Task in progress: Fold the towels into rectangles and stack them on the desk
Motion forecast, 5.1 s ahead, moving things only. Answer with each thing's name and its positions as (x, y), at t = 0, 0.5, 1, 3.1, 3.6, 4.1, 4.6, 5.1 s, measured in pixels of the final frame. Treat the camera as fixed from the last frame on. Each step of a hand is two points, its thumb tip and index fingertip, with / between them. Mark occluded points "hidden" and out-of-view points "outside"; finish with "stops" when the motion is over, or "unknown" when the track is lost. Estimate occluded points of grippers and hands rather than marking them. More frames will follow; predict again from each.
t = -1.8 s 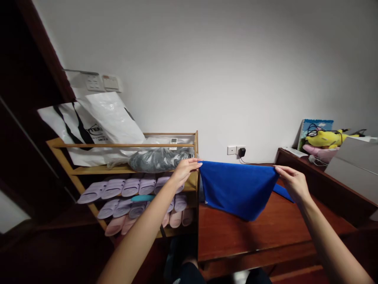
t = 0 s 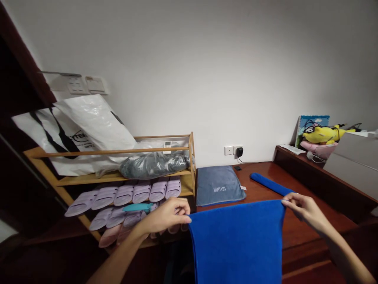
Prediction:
blue towel: (237, 245) (230, 232) (227, 219) hidden (225, 213) (228, 220) stops
left hand: (191, 220)/(187, 221) (201, 188)/(199, 189) (203, 185)/(202, 185) unknown
right hand: (283, 202)/(283, 206) (252, 186)/(253, 189) (246, 185)/(246, 186) unknown

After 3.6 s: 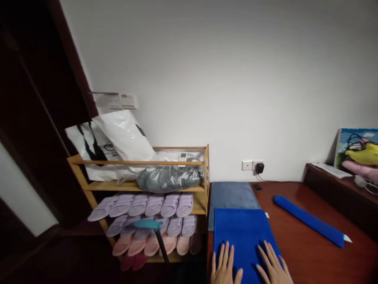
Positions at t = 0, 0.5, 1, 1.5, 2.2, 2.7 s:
blue towel: (243, 246) (248, 259) (248, 259) (248, 260) (243, 251) (247, 265)
gray-blue towel with lettering: (233, 196) (233, 196) (233, 196) (233, 196) (233, 196) (237, 204)

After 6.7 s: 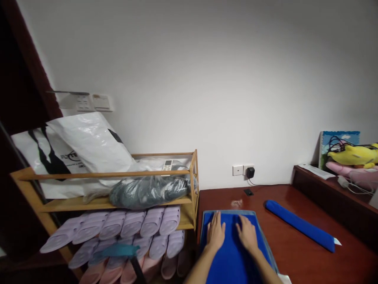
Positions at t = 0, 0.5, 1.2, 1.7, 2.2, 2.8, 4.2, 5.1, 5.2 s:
blue towel: (232, 250) (231, 248) (232, 245) (229, 235) (224, 215) stops
blue towel: (299, 225) (299, 225) (299, 225) (299, 225) (299, 225) (295, 220) outside outside outside
gray-blue towel with lettering: (232, 212) (230, 209) (230, 200) (226, 195) (223, 185) (255, 221) stops
left hand: (221, 223)/(219, 212) (216, 226)/(213, 216) (222, 264)/(225, 244) (221, 273)/(224, 249) (217, 244)/(220, 228) (215, 253)/(216, 236) outside/(231, 265) (272, 281)/(267, 261) (264, 278)/(258, 257)
right hand: (238, 223)/(238, 216) (245, 224)/(251, 216) (247, 266)/(244, 246) (245, 266)/(245, 245) unknown

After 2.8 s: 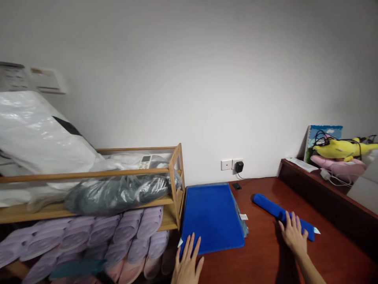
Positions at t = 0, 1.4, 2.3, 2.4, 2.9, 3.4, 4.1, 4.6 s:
blue towel: (282, 215) outside outside outside outside outside outside outside
left hand: (200, 257)/(201, 239) outside/(215, 274) outside/(254, 263) outside/(245, 260) outside/(206, 274) outside outside outside
right hand: (279, 223)/(285, 214) outside/(260, 270) (261, 275)/(255, 264) (257, 276)/(251, 259) outside/(231, 273) outside outside/(277, 274) outside

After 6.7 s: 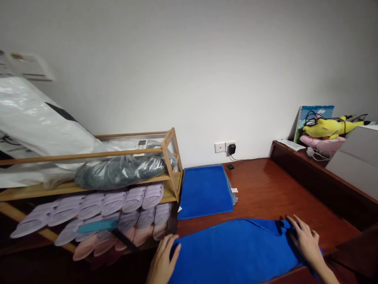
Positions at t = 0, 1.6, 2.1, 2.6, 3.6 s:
blue towel: (233, 251) (229, 246) (236, 245) (238, 242) (231, 225)
left hand: (179, 246)/(179, 236) (163, 226)/(164, 229) (165, 226)/(168, 226) (166, 219)/(166, 217) (170, 202)/(169, 203)
right hand: (293, 231)/(289, 218) (303, 226)/(302, 222) (314, 219)/(309, 219) (304, 210)/(304, 214) (284, 187)/(284, 190)

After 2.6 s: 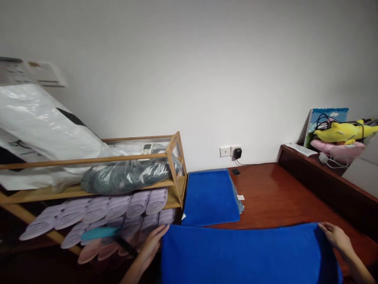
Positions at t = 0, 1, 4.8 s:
blue towel: (245, 256) (237, 235) (251, 238)
left hand: (170, 226)/(169, 224) (174, 208)/(173, 209) (249, 218)/(249, 206)
right hand: (318, 223)/(318, 227) (295, 196)/(294, 198) (293, 260)/(288, 246)

